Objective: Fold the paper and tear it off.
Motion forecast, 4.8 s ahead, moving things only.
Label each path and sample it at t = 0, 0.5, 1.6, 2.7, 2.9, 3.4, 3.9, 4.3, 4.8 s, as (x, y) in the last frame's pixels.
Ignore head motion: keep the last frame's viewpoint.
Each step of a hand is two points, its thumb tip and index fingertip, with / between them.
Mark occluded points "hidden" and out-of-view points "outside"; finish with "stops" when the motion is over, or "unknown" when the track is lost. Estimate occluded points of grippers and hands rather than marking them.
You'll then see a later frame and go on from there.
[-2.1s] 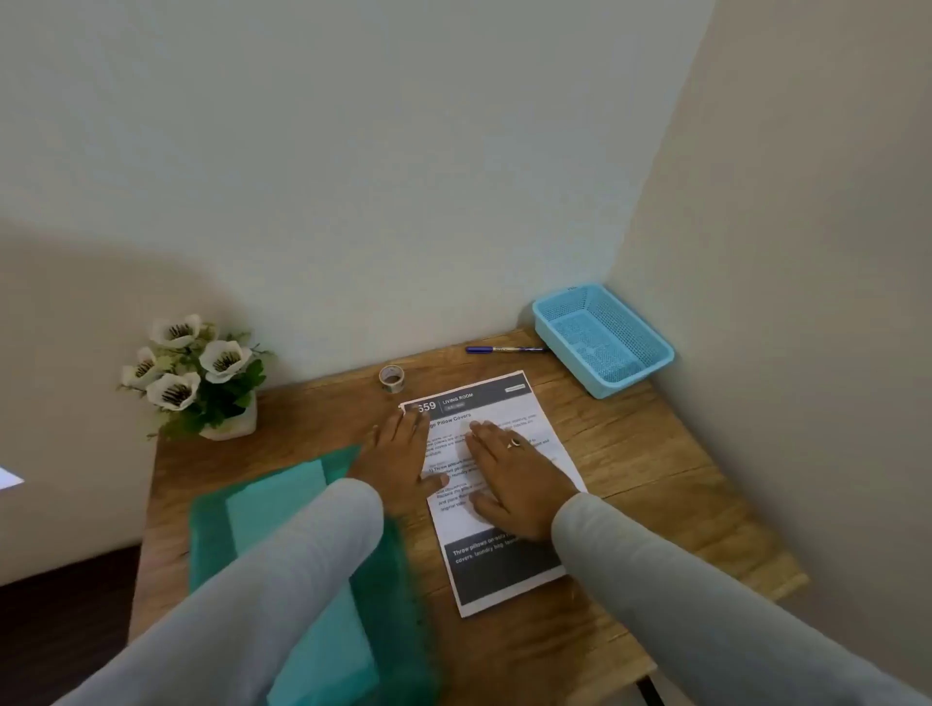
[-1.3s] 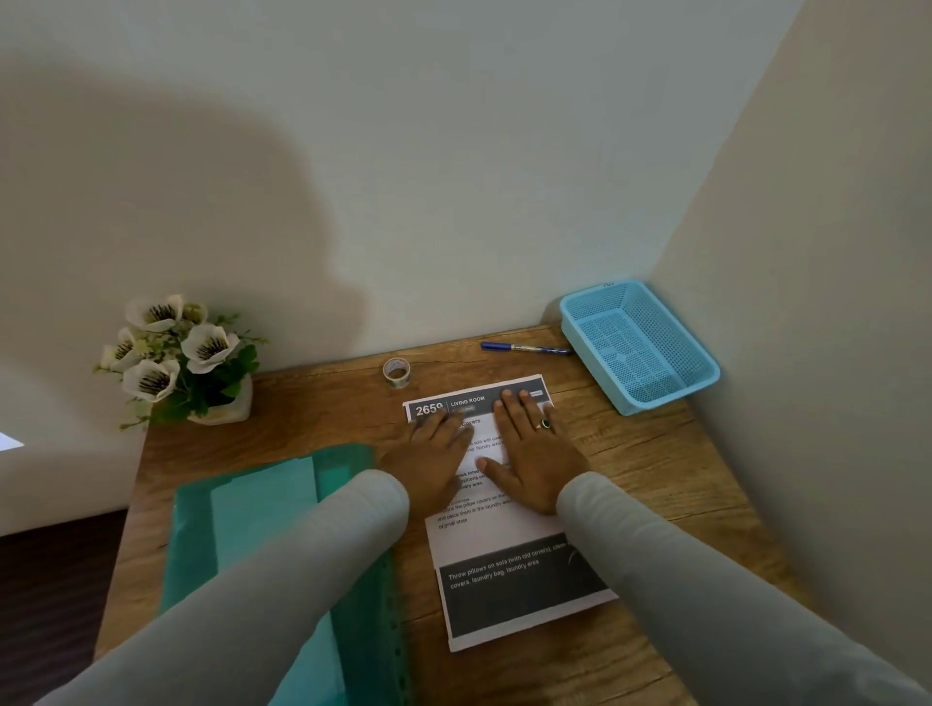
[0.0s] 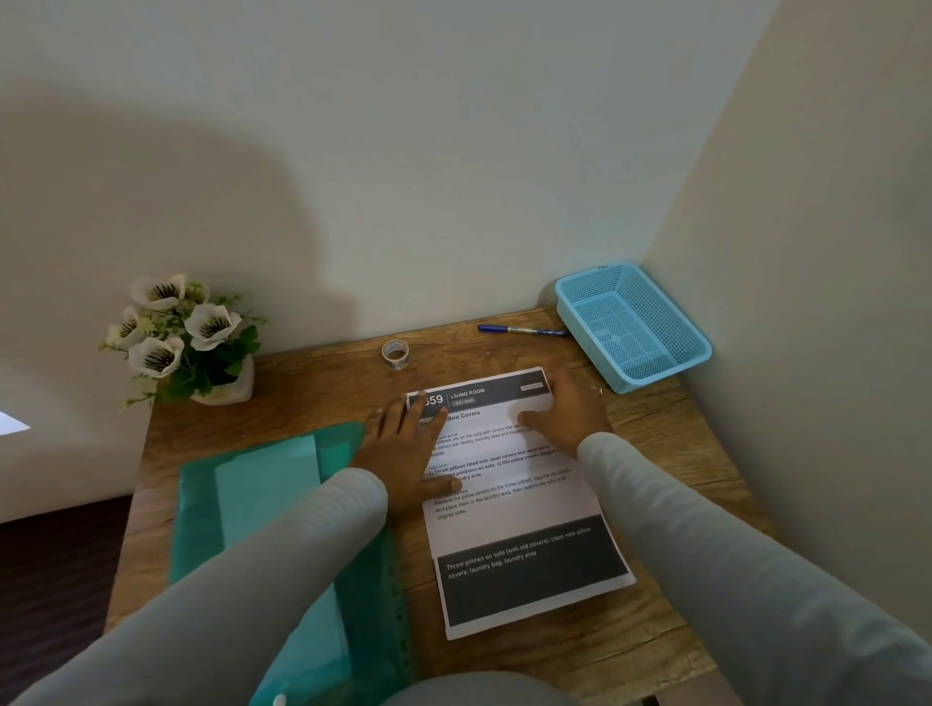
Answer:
white printed paper sheet: (505, 492) (508, 491) (509, 504) (491, 523) (498, 522) (496, 523) (525, 522) (501, 521) (492, 525)
left hand: (465, 480)/(442, 401) (465, 476)/(426, 388) (454, 407)/(462, 390) (477, 468)/(459, 421) (466, 472)/(442, 419) (468, 472)/(444, 418) (526, 466)/(518, 422) (440, 460)/(428, 419) (447, 464)/(429, 419)
right hand: (512, 416)/(540, 370) (535, 400)/(551, 368) (546, 411)/(538, 400) (502, 464)/(507, 428) (526, 456)/(536, 426) (525, 469)/(526, 424) (560, 461)/(563, 420) (555, 458)/(563, 422) (504, 466)/(513, 430)

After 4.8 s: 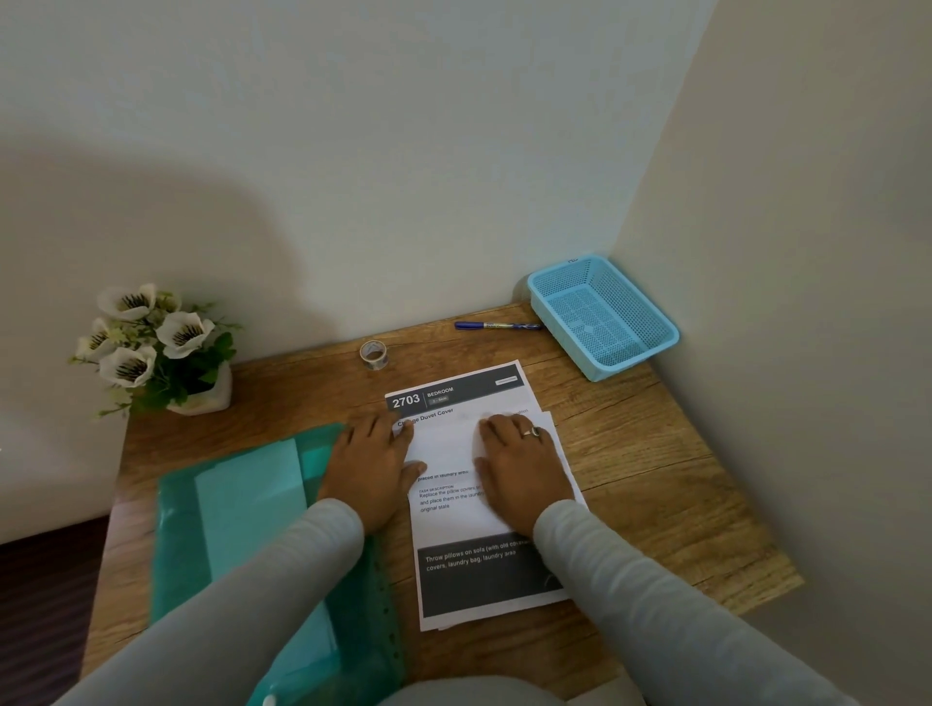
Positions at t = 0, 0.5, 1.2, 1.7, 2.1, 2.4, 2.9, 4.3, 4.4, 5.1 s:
white printed paper sheet: (475, 515) (497, 511) (492, 496) (486, 482) (483, 483) (482, 483) (477, 482) (486, 485) (487, 484) (490, 447)
left hand: (428, 458)/(409, 416) (447, 469)/(435, 412) (442, 430)/(444, 409) (459, 466)/(457, 451) (466, 470)/(480, 430) (464, 466)/(454, 416) (460, 470)/(441, 418) (461, 479)/(448, 430) (459, 473)/(454, 426) (445, 453)/(458, 446)
right hand: (485, 457)/(493, 422) (522, 458)/(542, 407) (532, 416)/(521, 400) (504, 466)/(516, 442) (500, 469)/(504, 430) (499, 471)/(513, 426) (494, 470)/(514, 419) (512, 476)/(530, 404) (519, 472)/(529, 401) (536, 444)/(527, 433)

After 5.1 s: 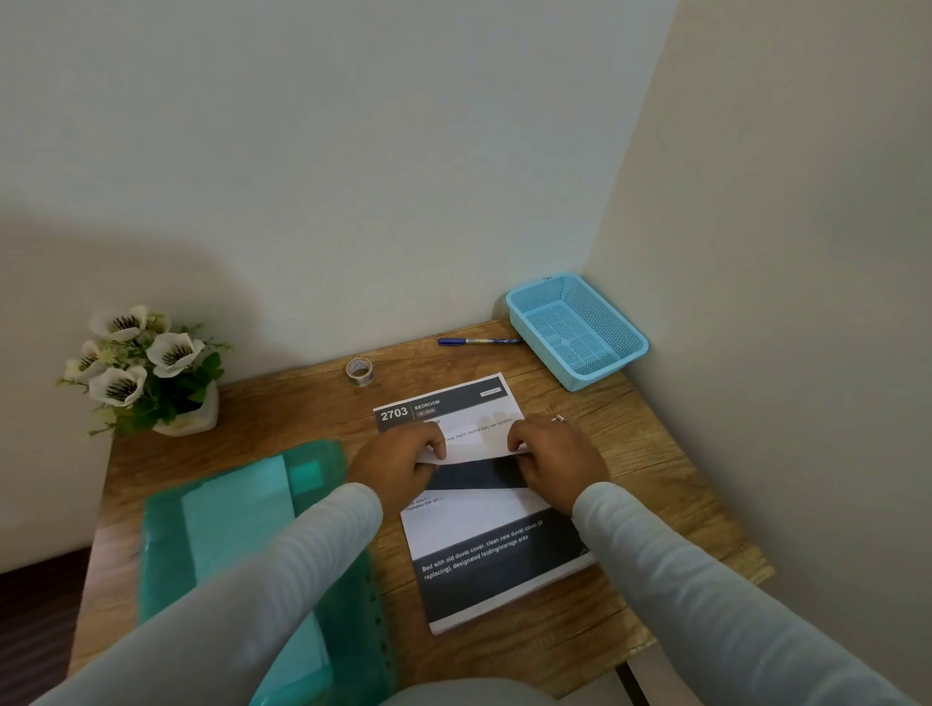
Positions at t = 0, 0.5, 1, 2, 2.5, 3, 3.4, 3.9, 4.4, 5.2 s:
white printed paper sheet: (475, 456) (474, 473) (461, 476) (477, 469) (466, 470) (463, 472) (461, 468) (468, 473) (450, 456) (454, 424)
left hand: (431, 463)/(444, 455) (464, 483)/(460, 451) (452, 479)/(432, 429) (463, 483)/(447, 429) (434, 477)/(418, 428) (427, 470)/(416, 448) (431, 454)/(431, 448) (450, 432)/(453, 438) (409, 429)/(408, 436) (448, 404)/(453, 415)
right hand: (519, 450)/(510, 441) (490, 490)/(498, 458) (469, 485)/(479, 439) (499, 482)/(522, 433) (499, 483)/(523, 433) (493, 485)/(519, 432) (483, 458)/(482, 432) (458, 435)/(459, 446) (498, 428)/(498, 437) (496, 360)/(498, 359)

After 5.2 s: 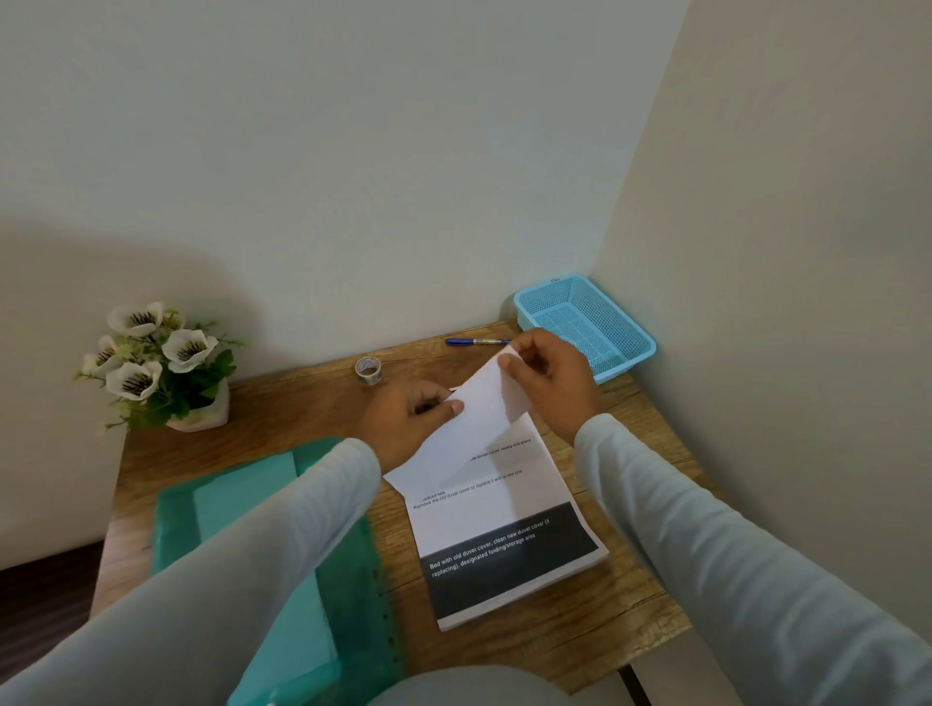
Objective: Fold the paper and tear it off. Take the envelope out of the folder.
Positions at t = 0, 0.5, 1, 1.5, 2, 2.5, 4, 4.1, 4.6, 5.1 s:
white printed paper sheet: (463, 422) (475, 405) (479, 444) (467, 430) (457, 435) (479, 460) (472, 458) (472, 458) (479, 463) (479, 463)
left hand: (457, 402)/(462, 412) (459, 399)/(461, 398) (461, 376)/(463, 384) (425, 370)/(427, 377) (396, 390)/(401, 399) (412, 431)/(407, 420) (422, 466)/(420, 424) (402, 469)/(405, 432) (255, 594)/(277, 560) outside/(277, 603)
right hand: (505, 359)/(507, 357) (510, 359)/(505, 375) (468, 389)/(481, 405) (486, 400)/(493, 415) (530, 426)/(529, 437) (553, 440)/(550, 438) (526, 477)/(537, 429) (516, 483)/(527, 434) (321, 636)/(341, 573) (287, 705)/(288, 671)

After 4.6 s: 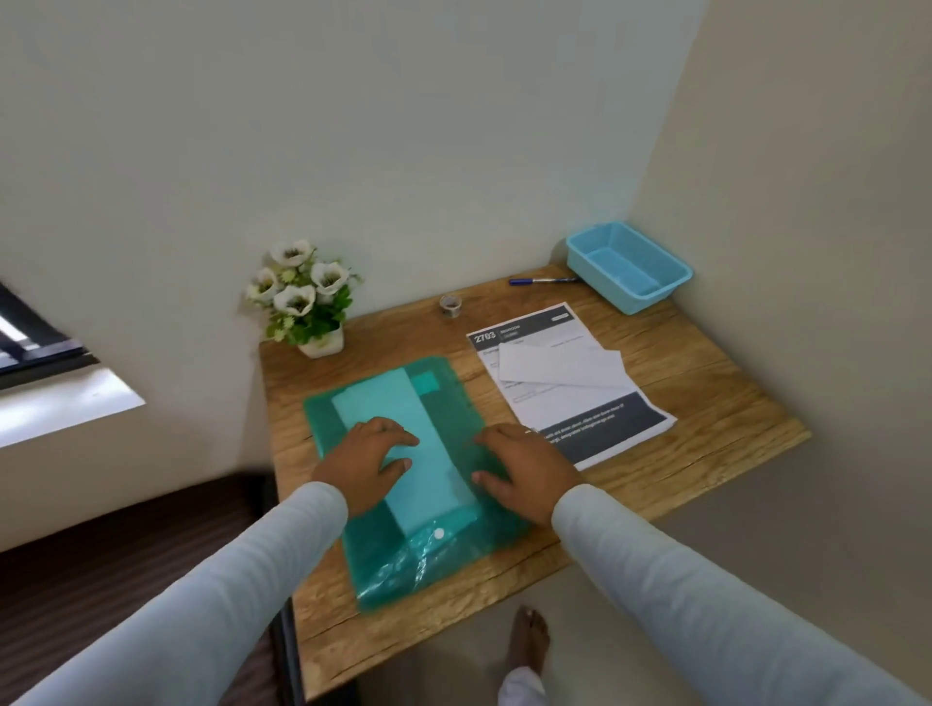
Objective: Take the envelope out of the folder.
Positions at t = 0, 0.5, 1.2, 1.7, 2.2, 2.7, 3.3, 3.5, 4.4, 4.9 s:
left hand: (409, 458)/(417, 437) (427, 532)/(421, 469) (424, 541)/(421, 470) (434, 567)/(434, 508) (399, 566)/(418, 528) (421, 565)/(436, 515) (395, 560)/(438, 503) (401, 571)/(446, 495) (409, 522)/(419, 510) (409, 522)/(419, 511)
right hand: (474, 473)/(475, 438) (453, 524)/(444, 509) (469, 550)/(502, 571) (475, 572)/(465, 534) (479, 572)/(469, 550) (476, 586)/(460, 527) (473, 586)/(464, 548) (474, 592)/(461, 537) (451, 539)/(441, 514) (444, 535)/(448, 530)

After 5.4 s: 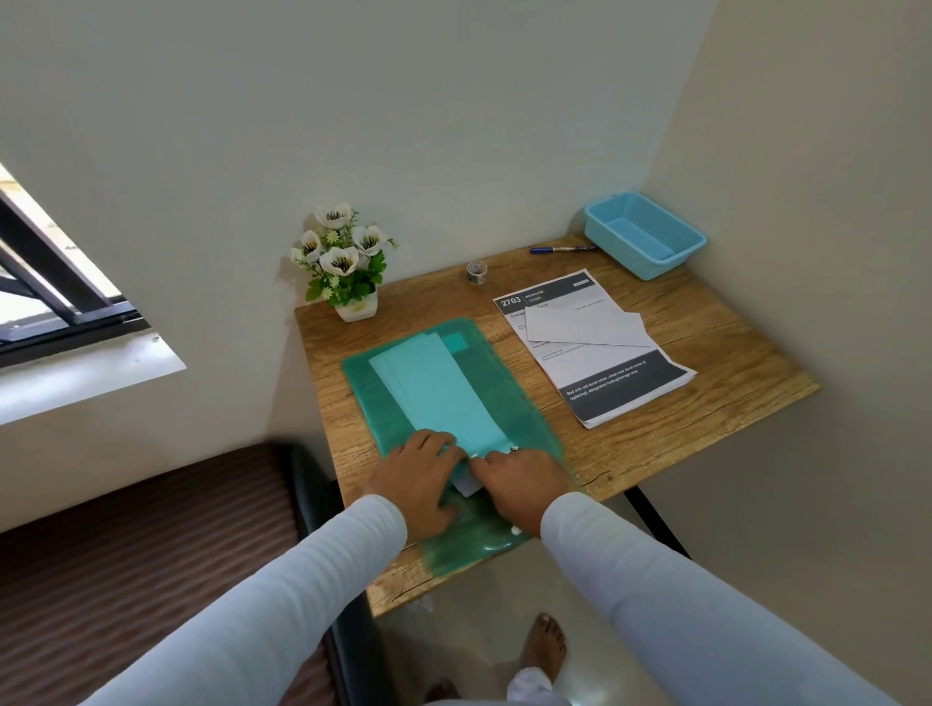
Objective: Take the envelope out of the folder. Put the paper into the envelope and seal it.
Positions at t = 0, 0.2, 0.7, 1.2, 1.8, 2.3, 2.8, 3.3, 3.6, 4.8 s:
long white envelope: (441, 402) (445, 407) (451, 413) (466, 422) (509, 443) (551, 330) (542, 296) (539, 266) (515, 269) (476, 296)
left hand: (458, 500)/(464, 454) (463, 503)/(464, 448) (472, 491)/(465, 446) (471, 490)/(467, 444) (472, 493)/(463, 441) (467, 416)/(468, 376) (526, 318)/(537, 302) (534, 279)/(535, 262) (523, 285)/(518, 266) (542, 317)/(543, 316)
right hand: (493, 475)/(480, 460) (498, 484)/(490, 472) (511, 505)/(499, 481) (519, 482)/(510, 483) (530, 432)/(528, 429) (599, 311)/(595, 304) (607, 308)/(601, 283) (581, 275)/(591, 258) (565, 282)/(568, 277) (579, 320)/(576, 295)

